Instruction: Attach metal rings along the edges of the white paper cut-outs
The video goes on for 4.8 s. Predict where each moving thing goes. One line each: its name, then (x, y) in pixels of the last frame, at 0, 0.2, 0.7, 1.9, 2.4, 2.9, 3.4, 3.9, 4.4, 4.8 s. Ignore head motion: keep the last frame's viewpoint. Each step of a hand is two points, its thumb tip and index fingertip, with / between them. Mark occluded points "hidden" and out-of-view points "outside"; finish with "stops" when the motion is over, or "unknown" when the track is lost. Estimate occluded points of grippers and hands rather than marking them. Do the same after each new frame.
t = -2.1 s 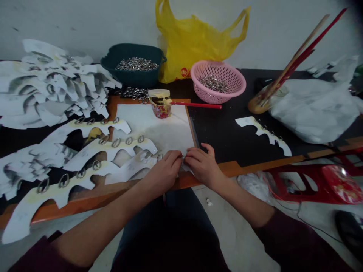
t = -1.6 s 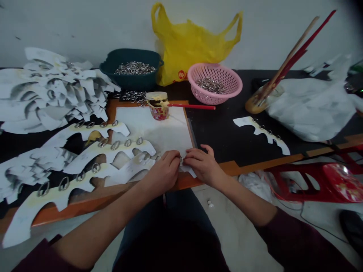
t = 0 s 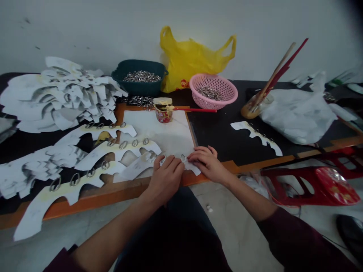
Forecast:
white paper cut-out with metal rings: (154, 160) (154, 162) (152, 162) (161, 180) (161, 179) (157, 177) (163, 181) (160, 179) (160, 182) (160, 184)
left hand: (180, 170)/(183, 170) (184, 173)/(185, 169) (185, 176)/(185, 168) (182, 188)/(181, 178) (183, 186)/(183, 178) (178, 187)/(175, 176) (177, 192)/(171, 176) (178, 190)/(172, 173) (172, 188)/(169, 176) (180, 192)/(175, 177)
right hand: (196, 163)/(189, 163) (195, 164)/(188, 164) (187, 161)/(190, 161) (191, 176)/(189, 171) (188, 185)/(186, 178) (183, 187)/(181, 172) (180, 189)/(178, 177) (179, 191)/(177, 173) (179, 192)/(174, 178) (177, 187)/(177, 176)

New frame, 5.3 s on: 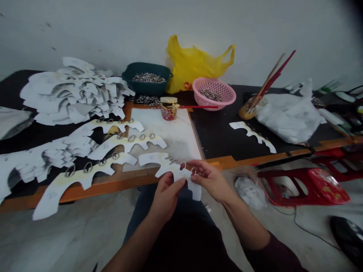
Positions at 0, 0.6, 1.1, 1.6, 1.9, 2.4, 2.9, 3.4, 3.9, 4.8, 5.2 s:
white paper cut-out with metal rings: (175, 169) (174, 171) (175, 164) (178, 169) (180, 174) (175, 180) (160, 159) (182, 165) (187, 176) (184, 175) (182, 170)
left hand: (186, 177)/(184, 167) (182, 177)/(182, 172) (189, 183)/(182, 165) (181, 179)/(182, 173) (186, 184)/(184, 176) (176, 172)/(177, 168) (159, 160)/(157, 148) (186, 200)/(185, 192) (197, 183)/(194, 176) (202, 182)/(196, 175) (188, 176)/(186, 172)
right hand: (191, 179)/(188, 164) (190, 187)/(187, 168) (182, 174)/(183, 159) (184, 176)/(184, 160) (178, 173)/(179, 166) (179, 184)/(179, 173) (167, 146)/(168, 143) (196, 160)/(194, 156) (199, 178)/(199, 179) (196, 172)/(199, 177) (196, 169)/(190, 165)

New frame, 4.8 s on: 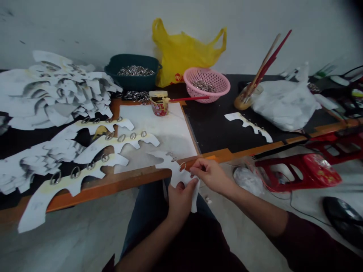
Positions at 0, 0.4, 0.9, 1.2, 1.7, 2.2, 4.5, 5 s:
white paper cut-out with metal rings: (178, 172) (175, 168) (175, 171) (170, 168) (169, 171) (168, 170) hidden hidden
white paper cut-out with yellow glue and metal rings: (250, 124) (250, 124) (250, 124) (250, 124) (250, 124) (250, 124) (232, 124) (166, 160)
left hand: (197, 178)/(191, 171) (182, 174)/(180, 169) (185, 175)/(178, 166) (176, 171)/(172, 164) (176, 172)/(169, 174) (172, 175)/(170, 171) (189, 166)/(192, 157) (167, 161)/(166, 153)
right hand: (191, 169)/(194, 174) (189, 166)/(183, 162) (181, 170)/(181, 169) (180, 165)/(178, 162) (177, 168)/(176, 170) (169, 163)/(172, 161) (226, 117)/(226, 117) (167, 150)/(166, 147)

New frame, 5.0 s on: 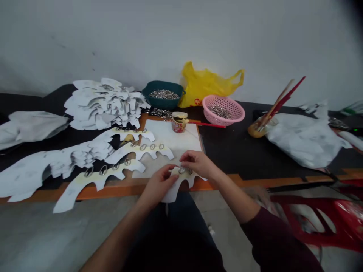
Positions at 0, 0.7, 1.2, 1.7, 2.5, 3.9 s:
white paper cut-out with yellow glue and metal rings: (184, 175) (180, 172) (169, 176) (165, 167) (171, 169) (170, 171)
left hand: (181, 175)/(180, 167) (176, 173)/(169, 169) (180, 169)/(177, 170) (175, 161)/(171, 164) (176, 171)/(170, 167) (177, 180)/(175, 175)
right hand: (182, 165)/(181, 162) (179, 172)/(174, 174) (182, 173)/(177, 173) (188, 173)/(183, 167) (179, 173)/(175, 174) (177, 181)/(176, 176)

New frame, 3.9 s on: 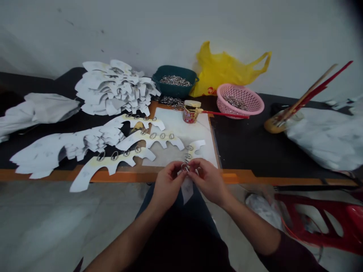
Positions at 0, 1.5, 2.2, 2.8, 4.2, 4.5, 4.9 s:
white paper cut-out with yellow glue and metal rings: (188, 161) (187, 160) (186, 160) (185, 160) (193, 169) stops
left hand: (189, 171)/(187, 165) (185, 173)/(182, 171) (184, 174)/(181, 173) (184, 173)/(181, 174) (188, 163)/(183, 166) (188, 164)/(188, 166) (188, 164)/(187, 164)
right hand: (189, 172)/(188, 166) (187, 174)/(186, 175) (189, 173)/(185, 176) (189, 171)/(188, 173) (195, 164)/(193, 169) (194, 164)/(192, 169) (196, 167)/(196, 172)

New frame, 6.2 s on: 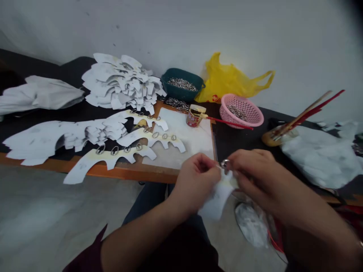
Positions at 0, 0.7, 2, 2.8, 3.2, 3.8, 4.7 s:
white paper cut-out with yellow glue and metal rings: (227, 184) (203, 162) stops
left hand: (218, 170)/(212, 170) (187, 162)/(187, 161) (189, 165)/(193, 163) (188, 165)/(191, 165) (189, 162)/(192, 164) (187, 163)/(191, 165) (191, 163)/(190, 165)
right hand: (232, 174)/(228, 178) (199, 164)/(193, 163) (194, 164)/(193, 167) (195, 164)/(192, 164) (195, 165)/(192, 164) (197, 165)/(193, 166) (198, 165)/(193, 168)

